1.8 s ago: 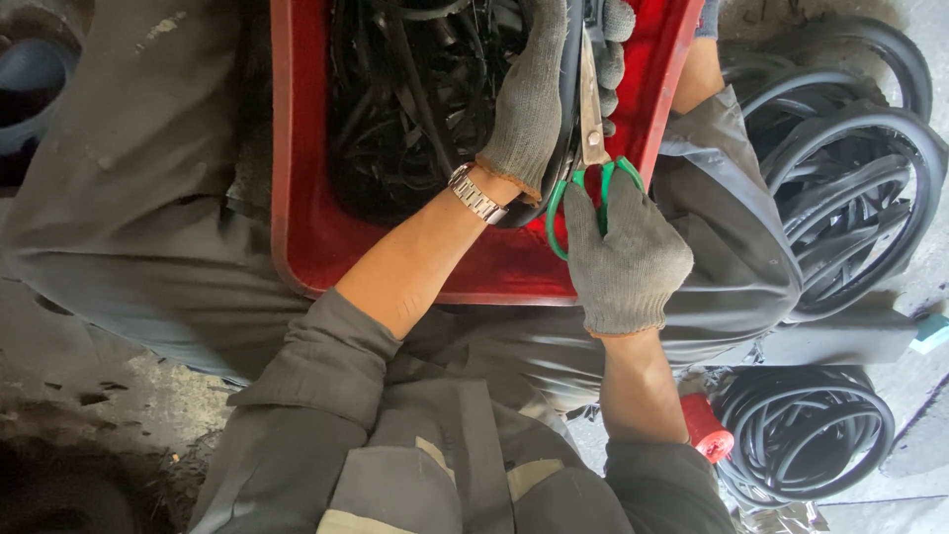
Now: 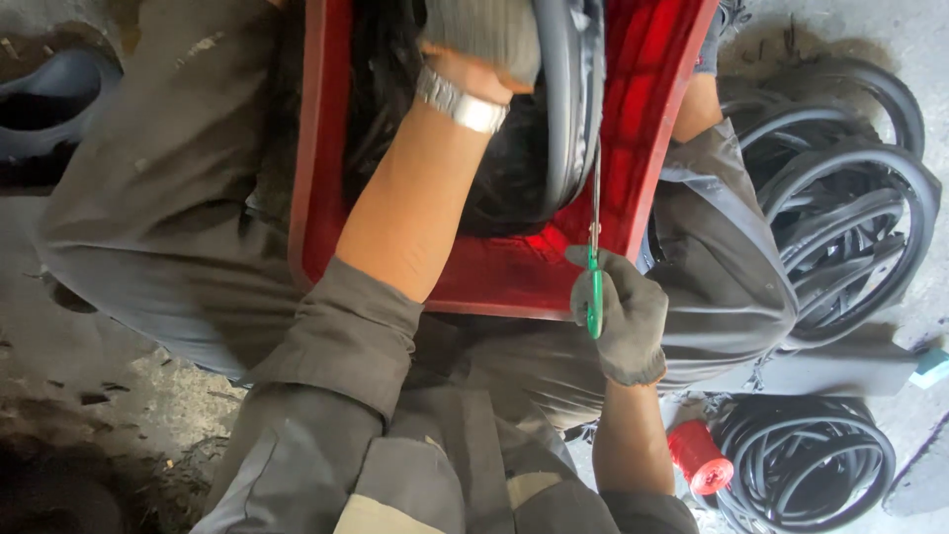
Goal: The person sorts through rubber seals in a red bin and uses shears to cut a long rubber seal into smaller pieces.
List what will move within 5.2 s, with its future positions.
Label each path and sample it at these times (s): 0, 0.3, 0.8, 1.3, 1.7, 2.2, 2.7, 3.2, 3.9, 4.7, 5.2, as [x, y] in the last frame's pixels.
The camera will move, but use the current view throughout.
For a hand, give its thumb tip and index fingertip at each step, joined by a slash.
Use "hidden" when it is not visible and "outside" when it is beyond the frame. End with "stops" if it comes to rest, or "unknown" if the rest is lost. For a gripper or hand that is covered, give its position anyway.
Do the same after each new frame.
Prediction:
green-handled shears: [595, 245] [609, 263] [582, 250] [581, 240] [580, 232] [590, 210] [589, 249] [580, 244] [578, 229] [581, 218] [579, 214]
black rubber seal ring: [566, 82] [574, 93] [564, 108] [563, 112] [560, 110] [570, 113] [566, 118] [559, 118] stops
left hand: outside outside/[569, 17] outside/[606, 70] [538, 10]/[607, 64] [535, 19]/[600, 57] [552, 23]/[611, 93] [523, 11]/[607, 59] [517, 26]/[594, 63] [522, 27]/[594, 68] stops
right hand: [594, 273]/[576, 256] [604, 292]/[599, 263] [569, 276]/[596, 253] [559, 264]/[598, 246] [560, 257]/[597, 241] [571, 236]/[604, 226] [583, 272]/[604, 254] [569, 273]/[594, 258] [559, 258]/[600, 240] [559, 248]/[603, 229] [560, 246]/[600, 225]

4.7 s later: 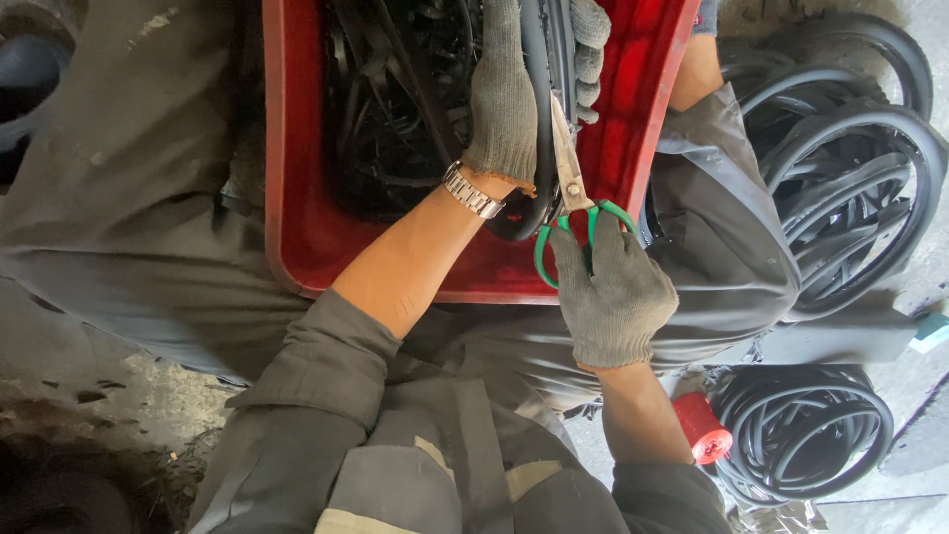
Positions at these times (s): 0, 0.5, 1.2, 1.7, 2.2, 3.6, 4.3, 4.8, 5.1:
green-handled shears: [574, 197] [572, 194] [628, 175] [548, 234] [566, 246] [554, 218] [560, 196] [583, 206] [568, 215]
black rubber seal ring: [543, 86] [541, 87] [560, 95] [515, 88] [567, 67] [524, 88] stops
left hand: outside/[580, 35] outside/[582, 38] outside/[601, 65] outside outside outside/[544, 18] outside/[561, 44] outside/[550, 20] outside/[555, 27]
right hand: [553, 231]/[598, 208] [553, 228]/[595, 205] [624, 216]/[627, 193] [551, 254]/[557, 234] [556, 276]/[570, 269] [532, 245]/[574, 223] [542, 223]/[580, 205] [577, 237]/[591, 222] [561, 247]/[587, 228]

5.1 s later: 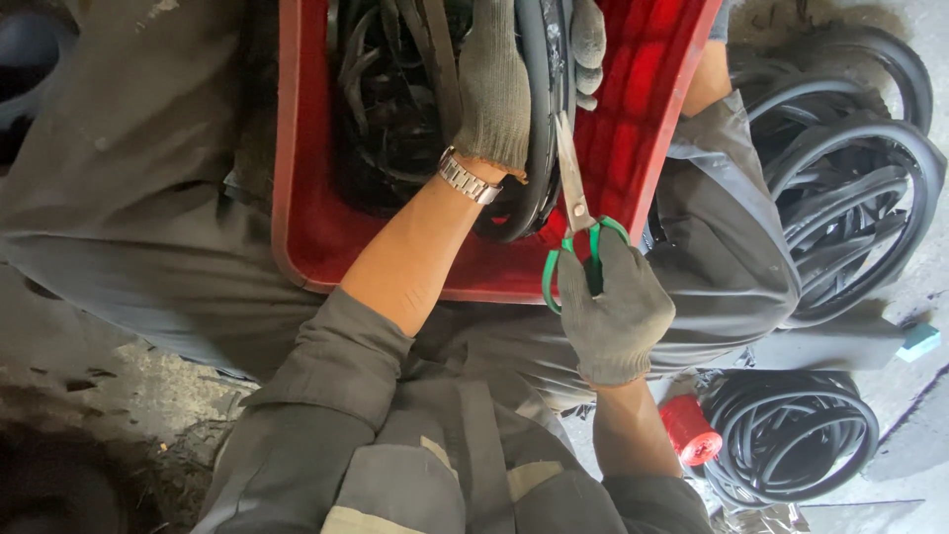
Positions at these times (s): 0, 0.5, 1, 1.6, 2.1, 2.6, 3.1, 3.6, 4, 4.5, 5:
green-handled shears: [578, 217] [576, 209] [575, 197] [580, 178] [641, 115] [560, 203] [581, 247] [587, 190] [610, 189] [659, 54] hidden
black rubber seal ring: [541, 89] [551, 86] [548, 85] [551, 83] [579, 94] [528, 86] [580, 65] [547, 66] [527, 66] [599, 61] [655, 50]
left hand: outside/[575, 27] outside/[588, 41] [516, 3]/[586, 44] outside/[585, 48] outside/[611, 59] outside outside outside/[575, 5] outside outside/[646, 1] [631, 31]/[684, 104]
right hand: [570, 249]/[597, 230] [557, 241]/[595, 219] [555, 232]/[599, 209] [558, 212]/[596, 199] [633, 162]/[644, 145] [560, 238]/[559, 214] [563, 277]/[563, 256] [571, 228]/[581, 206] [584, 222]/[613, 229] [622, 99]/[669, 100] outside/[792, 1]

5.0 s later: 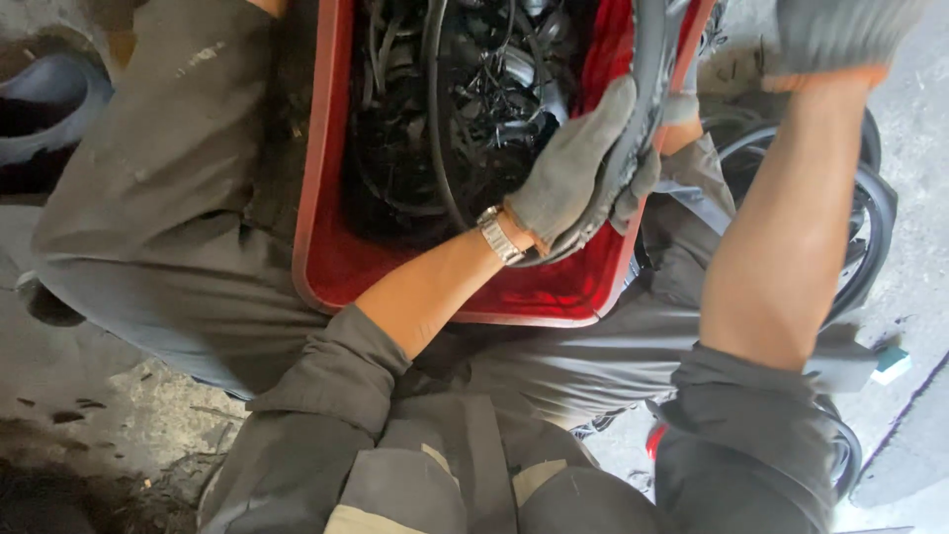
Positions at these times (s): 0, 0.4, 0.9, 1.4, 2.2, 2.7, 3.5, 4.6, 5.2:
green-handled shears: hidden hidden hidden outside outside outside [702, 117] [579, 251] [572, 244]
black rubber seal ring: [641, 96] [666, 57] [533, 189] [492, 191] [592, 212] [282, 306] [525, 92] [568, 115] [557, 119]
left hand: [622, 80]/[666, 141] [617, 122]/[682, 158] [469, 303]/[522, 350] [439, 327]/[499, 358] [494, 411]/[495, 406] [339, 471]/[373, 425] outside/[606, 34] [540, 1]/[589, 34] [520, 28]/[561, 45]
right hand: [743, 38]/[750, 62] outside/[768, 10] outside outside unknown

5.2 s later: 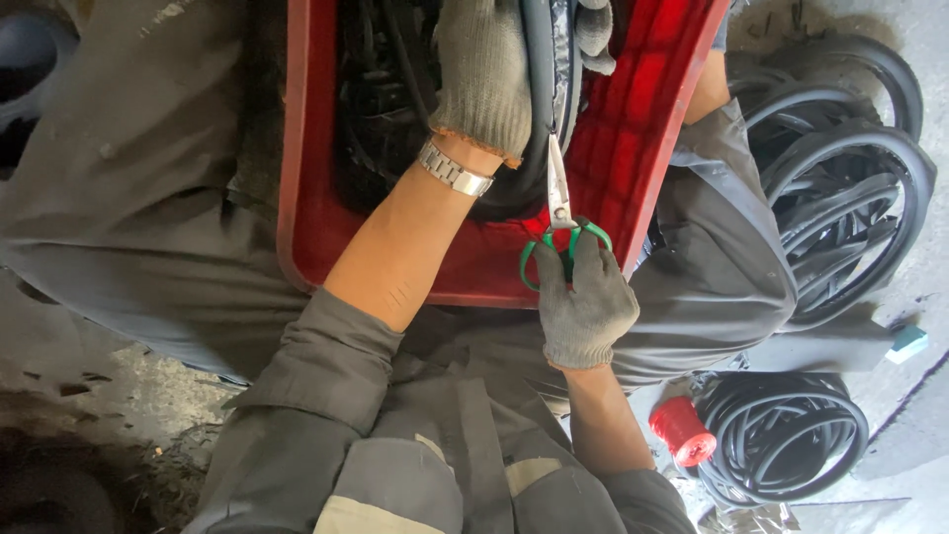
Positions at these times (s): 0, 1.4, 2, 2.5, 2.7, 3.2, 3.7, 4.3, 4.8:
green-handled shears: [560, 220] [563, 196] [565, 179] [637, 168] [618, 154] [589, 188] [565, 228] [560, 223] [559, 213]
black rubber seal ring: [546, 82] [539, 77] [538, 78] [534, 83] [530, 86] [515, 89] [527, 90] stops
left hand: outside [520, 5]/[561, 16] outside/[567, 32] outside/[567, 10] outside/[554, 16] outside/[533, 12] outside/[553, 17] outside/[557, 17] outside/[553, 22]
right hand: [539, 243]/[575, 228] [542, 226]/[575, 212] [543, 213]/[580, 200] [627, 193]/[598, 181] [648, 178]/[598, 176] [617, 217]/[561, 218] [560, 263]/[580, 247] [548, 254]/[580, 231] [543, 246]/[578, 223]

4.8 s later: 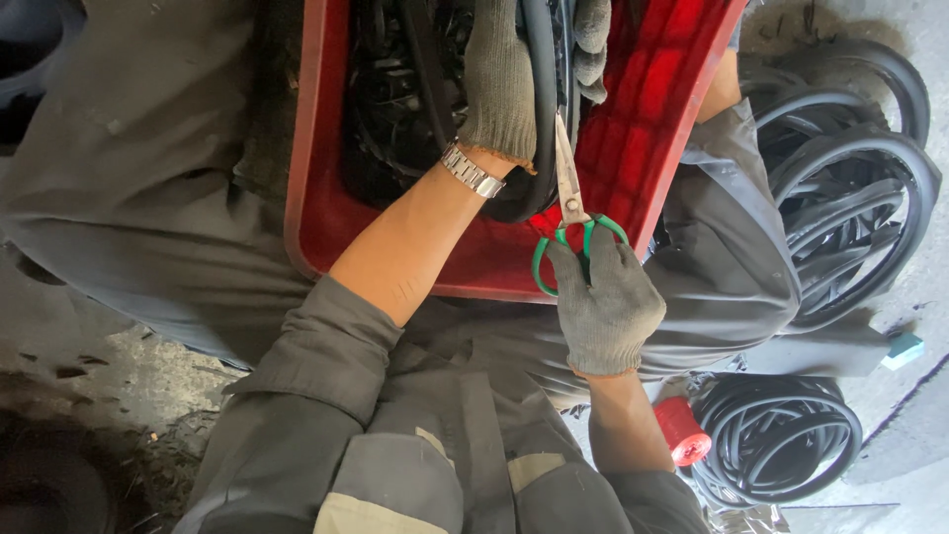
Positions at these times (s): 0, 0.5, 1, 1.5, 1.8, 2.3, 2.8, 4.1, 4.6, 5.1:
green-handled shears: [572, 211] [573, 201] [573, 193] [578, 179] [580, 172] [581, 158] [588, 140] [644, 83] [675, 98] [590, 187]
black rubber seal ring: [547, 82] [544, 83] [544, 82] [547, 82] [548, 82] [549, 80] [560, 79] [578, 85] [570, 86] [537, 104]
left hand: outside/[575, 14] outside/[579, 10] outside/[577, 16] outside/[579, 18] outside/[583, 21] outside/[581, 29] [534, 42]/[573, 44] outside/[621, 53] [515, 8]/[581, 13] outside
right hand: [554, 244]/[591, 221] [552, 235]/[593, 212] [554, 227]/[594, 205] [558, 219]/[600, 191] [559, 213]/[604, 183] [560, 203]/[605, 175] [567, 183]/[611, 155] [665, 122]/[644, 118] [628, 142]/[639, 122] [565, 234]/[577, 204]

